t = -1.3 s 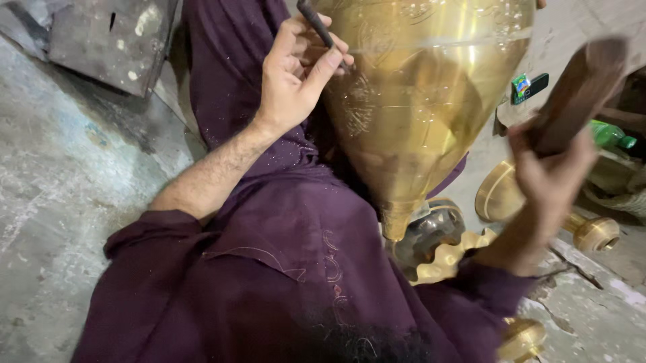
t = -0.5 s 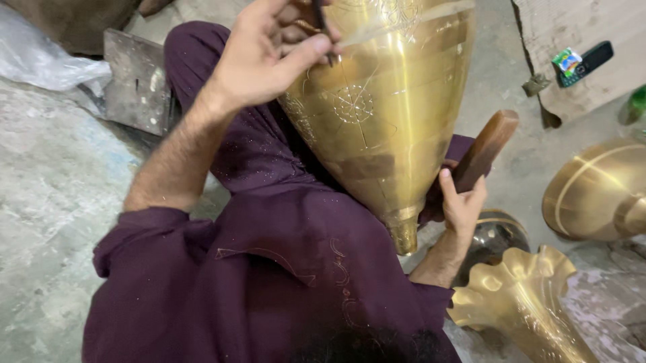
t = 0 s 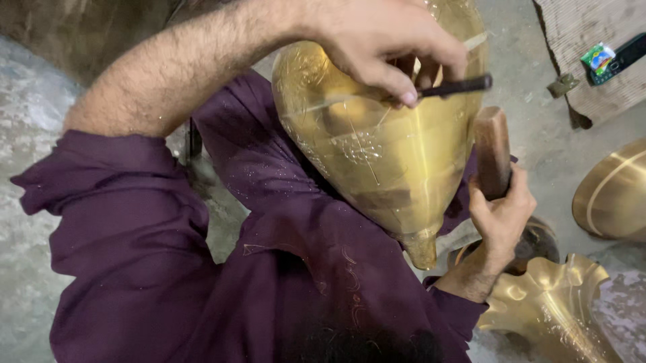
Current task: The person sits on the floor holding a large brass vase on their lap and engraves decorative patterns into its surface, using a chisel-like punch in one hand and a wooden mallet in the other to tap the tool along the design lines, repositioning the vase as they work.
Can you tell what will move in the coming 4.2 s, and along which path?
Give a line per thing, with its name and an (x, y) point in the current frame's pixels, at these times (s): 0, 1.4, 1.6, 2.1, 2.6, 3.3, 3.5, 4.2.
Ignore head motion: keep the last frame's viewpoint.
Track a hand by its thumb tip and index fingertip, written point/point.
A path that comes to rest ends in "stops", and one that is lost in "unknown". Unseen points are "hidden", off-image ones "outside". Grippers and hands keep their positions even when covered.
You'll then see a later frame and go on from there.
dark metal engraving chisel: (444, 89) (427, 136) (423, 136) (424, 134) (415, 130) (402, 125) (401, 119) (377, 109)
flat wooden mallet stick: (493, 156) (579, 206) (579, 199) (582, 191) (564, 177) (513, 153) (570, 158) (546, 134)
left hand: (412, 109)/(453, 93) (392, 141)/(440, 141) (388, 143)/(436, 141) (388, 139)/(438, 133) (379, 138)/(426, 132) (373, 134)/(417, 127) (369, 131)/(411, 120) (351, 125)/(390, 104)
right hand: (475, 180)/(500, 166) (504, 167)/(541, 163) (510, 159)/(550, 155) (506, 154)/(548, 148) (507, 149)/(557, 141) (505, 140)/(547, 125) (515, 135)/(558, 119) (508, 113)/(536, 100)

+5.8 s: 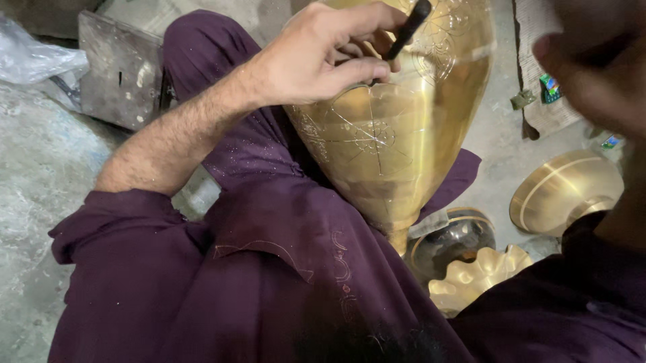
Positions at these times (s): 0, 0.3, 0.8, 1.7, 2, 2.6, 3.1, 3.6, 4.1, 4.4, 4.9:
dark metal engraving chisel: (402, 39) (397, 38) (379, 36) (361, 66) (355, 66) (366, 67) (368, 59) (376, 56) (387, 59) (385, 60) (391, 54)
flat wooden mallet stick: (596, 25) (598, 7) outside outside outside (347, 8) outside outside outside outside outside
left hand: (379, 68)/(397, 29) (383, 66)/(398, 21) (371, 69)/(376, 32) (381, 79)/(361, 58) (374, 82)/(357, 59) (378, 79)/(362, 60) (384, 78)/(370, 58) (393, 78)/(379, 58) (399, 78)/(383, 60) (399, 81)/(380, 61) (404, 78)/(384, 52)
right hand: (568, 37)/(572, 53) (574, 43)/(588, 43) outside (538, 31)/(546, 1) unknown

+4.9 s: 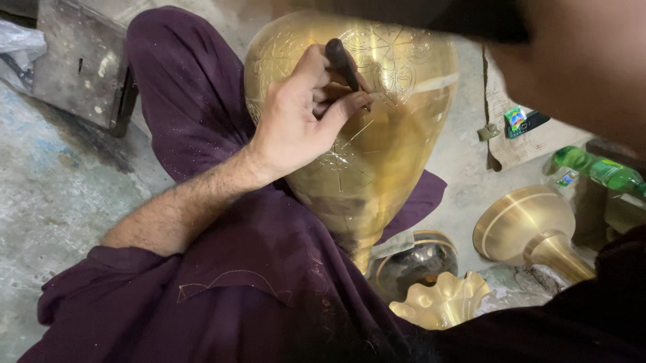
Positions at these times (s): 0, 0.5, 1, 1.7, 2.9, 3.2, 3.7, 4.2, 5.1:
dark metal engraving chisel: (348, 73) (365, 76) (377, 75) (400, 85) (425, 152) (415, 178) (412, 188) (411, 189) (487, 179)
flat wooden mallet stick: (424, 12) (404, 22) (496, 30) (542, 76) (442, 192) (417, 187) (450, 243) (457, 240) (494, 208)
left hand: (360, 96)/(342, 70) (365, 99)/(360, 73) (375, 101)/(378, 71) (386, 112)/(404, 77) (396, 155)/(432, 148) (390, 168)/(418, 183) (389, 176)/(404, 189) (391, 175)/(404, 189) (475, 165)/(479, 177)
right hand: (482, 34)/(486, 16) (491, 38)/(505, 8) (503, 58)/(529, 22) (512, 106)/(551, 71) (416, 194)/(433, 193) (408, 199)/(426, 194) (428, 189)/(450, 197) (442, 181)/(459, 195) (507, 181)/(524, 191)

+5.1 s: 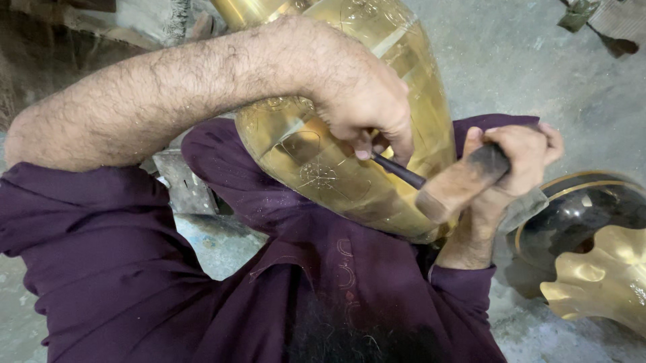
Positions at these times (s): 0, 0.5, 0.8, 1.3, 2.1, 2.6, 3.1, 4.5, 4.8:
dark metal engraving chisel: (394, 168) (371, 185) (372, 184) (360, 190) (319, 203) (288, 207) (261, 220) (217, 213) (221, 218)
flat wooden mallet stick: (464, 182) (510, 218) (483, 211) (472, 207) (502, 210) (450, 179) (351, 176) (336, 170) (347, 164)
left hand: (358, 166)/(391, 167) (341, 185)/(375, 184) (340, 186)/(374, 182) (332, 192)/(365, 189) (300, 214)/(331, 202) (275, 222)/(298, 202) (255, 232)/(265, 216) (222, 223)/(209, 207) (225, 225)/(210, 213)
right hand: (473, 137)/(494, 142) (457, 149)/(481, 153) (460, 155)/(490, 155) (455, 149)/(478, 152) (421, 178)/(439, 168) (398, 182)/(407, 173) (366, 186)/(376, 183) (323, 193)/(331, 175) (332, 175)/(338, 161)

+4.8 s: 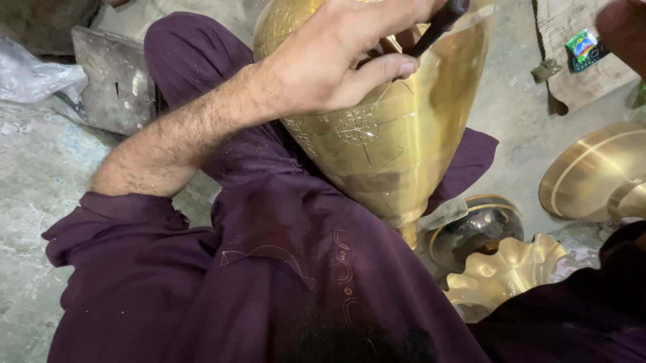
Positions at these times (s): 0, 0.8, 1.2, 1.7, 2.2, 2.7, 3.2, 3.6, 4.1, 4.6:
dark metal engraving chisel: (430, 35) (445, 49) (441, 62) (442, 62) (435, 67) (421, 70) (422, 74) (415, 92) (411, 90) (409, 92)
flat wooden mallet stick: (624, 32) (633, 32) (621, 48) (633, 66) (606, 85) (590, 101) (588, 103) (629, 117) (562, 130) (606, 138)
left hand: (406, 62)/(428, 10) (412, 72)/(446, 25) (412, 84)/(448, 37) (409, 87)/(453, 41) (403, 89)/(433, 53) (395, 92)/(411, 63) (395, 94)/(427, 60) (392, 106)/(430, 78) (388, 105)/(418, 73) (389, 109)/(424, 73)
right hand: (551, 55)/(560, 39) (577, 55)/(607, 36) (553, 85)/(592, 62) (564, 91)/(605, 57) (554, 109)/(579, 89) (541, 118)/(559, 110) (554, 123)/(569, 119) (560, 131)/(583, 121) (560, 136)/(586, 125) (539, 144)/(576, 120)

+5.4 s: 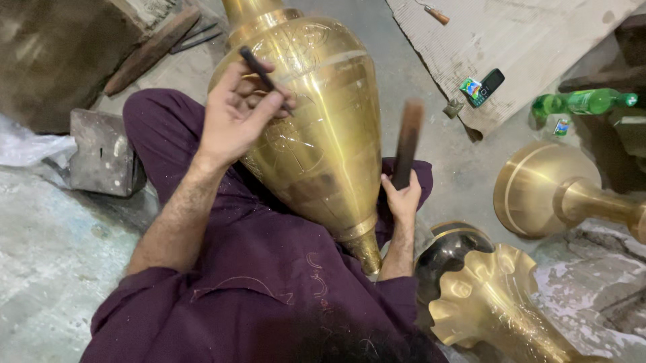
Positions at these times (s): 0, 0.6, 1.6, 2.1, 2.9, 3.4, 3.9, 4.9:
dark metal engraving chisel: (264, 78) (270, 109) (259, 77) (247, 75) (149, 105) (203, 105) (256, 42) (277, 54)
flat wooden mallet stick: (407, 145) (392, 145) (409, 138) (380, 136) (400, 143) (404, 155) (391, 131) (396, 146)
left hand: (274, 97)/(270, 70) (281, 125)/(275, 98) (270, 96)/(264, 71) (257, 93)/(249, 66) (156, 113)/(143, 103) (213, 110)/(212, 95) (263, 54)/(266, 42) (285, 67)/(282, 49)
right hand: (382, 175)/(394, 171) (377, 180)/(391, 170) (385, 175)/(395, 163) (364, 175)/(377, 161) (383, 186)/(394, 172) (383, 186)/(398, 176) (385, 156)/(404, 137) (394, 160)/(399, 145)

